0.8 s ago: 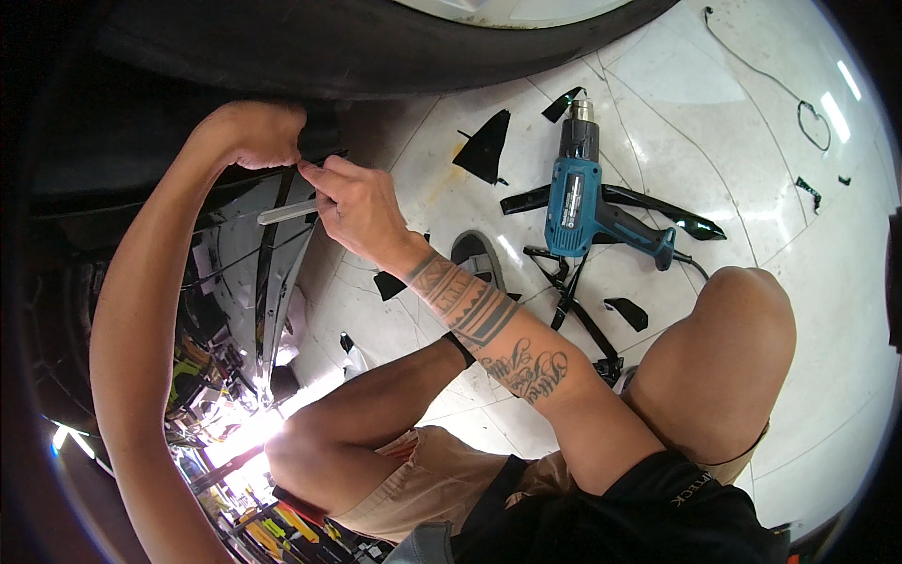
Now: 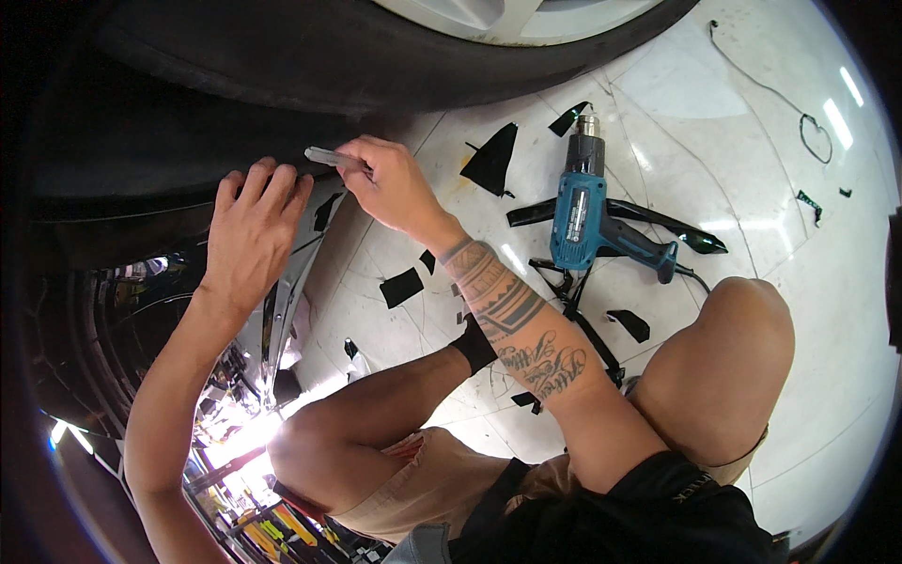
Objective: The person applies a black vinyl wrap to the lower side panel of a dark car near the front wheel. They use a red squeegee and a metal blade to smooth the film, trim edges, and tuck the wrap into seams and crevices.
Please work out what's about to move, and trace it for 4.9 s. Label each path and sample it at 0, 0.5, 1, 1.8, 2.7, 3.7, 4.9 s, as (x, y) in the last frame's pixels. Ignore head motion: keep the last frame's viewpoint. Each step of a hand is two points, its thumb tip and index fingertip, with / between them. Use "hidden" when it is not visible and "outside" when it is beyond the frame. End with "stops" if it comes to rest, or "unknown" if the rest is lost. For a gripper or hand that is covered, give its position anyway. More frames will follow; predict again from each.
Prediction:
slim metal utility knife: (335, 159) (342, 157) (288, 157) (290, 162) (369, 141) (353, 161) (352, 160)
left hand: (284, 213)/(303, 174) (287, 223)/(306, 175) (283, 225)/(301, 177) (281, 217)/(300, 173) (299, 164)/(296, 158) stops
right hand: (345, 165)/(337, 159) (341, 164)/(329, 154) (313, 168)/(302, 163) (315, 170)/(312, 164) (411, 149)/(394, 135) (392, 161)/(384, 151) (386, 157)/(380, 152)

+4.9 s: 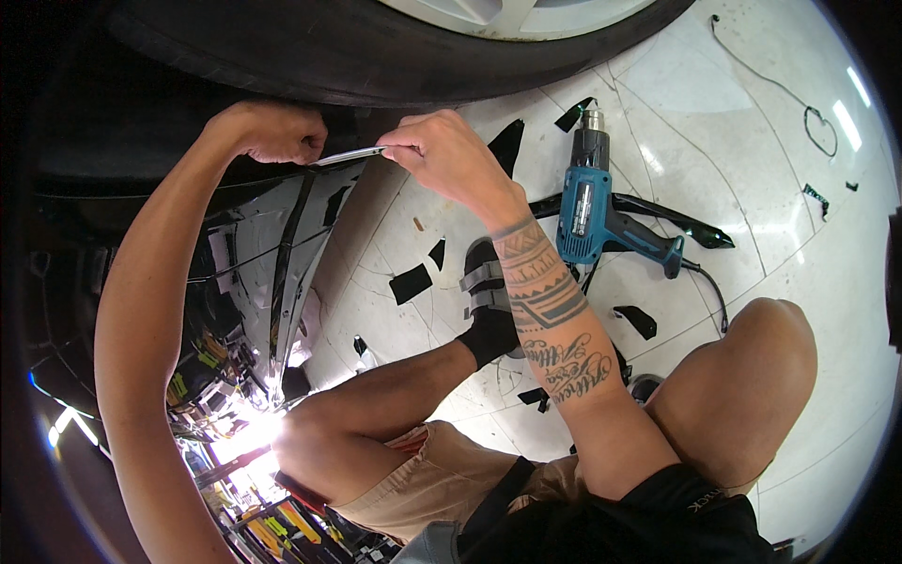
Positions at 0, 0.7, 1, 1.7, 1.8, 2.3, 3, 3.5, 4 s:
slim metal utility knife: (359, 154) (356, 153) (357, 152) (364, 146) (363, 147) (365, 144) (379, 141) (398, 129) (390, 134)
left hand: (303, 163)/(297, 160) (302, 159)/(300, 159) (300, 158)/(296, 160) (307, 156)/(296, 158) (307, 155)/(296, 158) (303, 157)/(297, 157) (305, 138)/(299, 141) (311, 167)/(326, 143) (290, 176)/(325, 125)
right hand: (391, 151)/(386, 147) (388, 148)/(380, 148) (390, 144)/(381, 143) (393, 140)/(387, 132) (394, 141)/(388, 133) (395, 138)/(390, 132) (404, 136)/(401, 133) (423, 135)/(427, 140) (410, 147)/(408, 154)

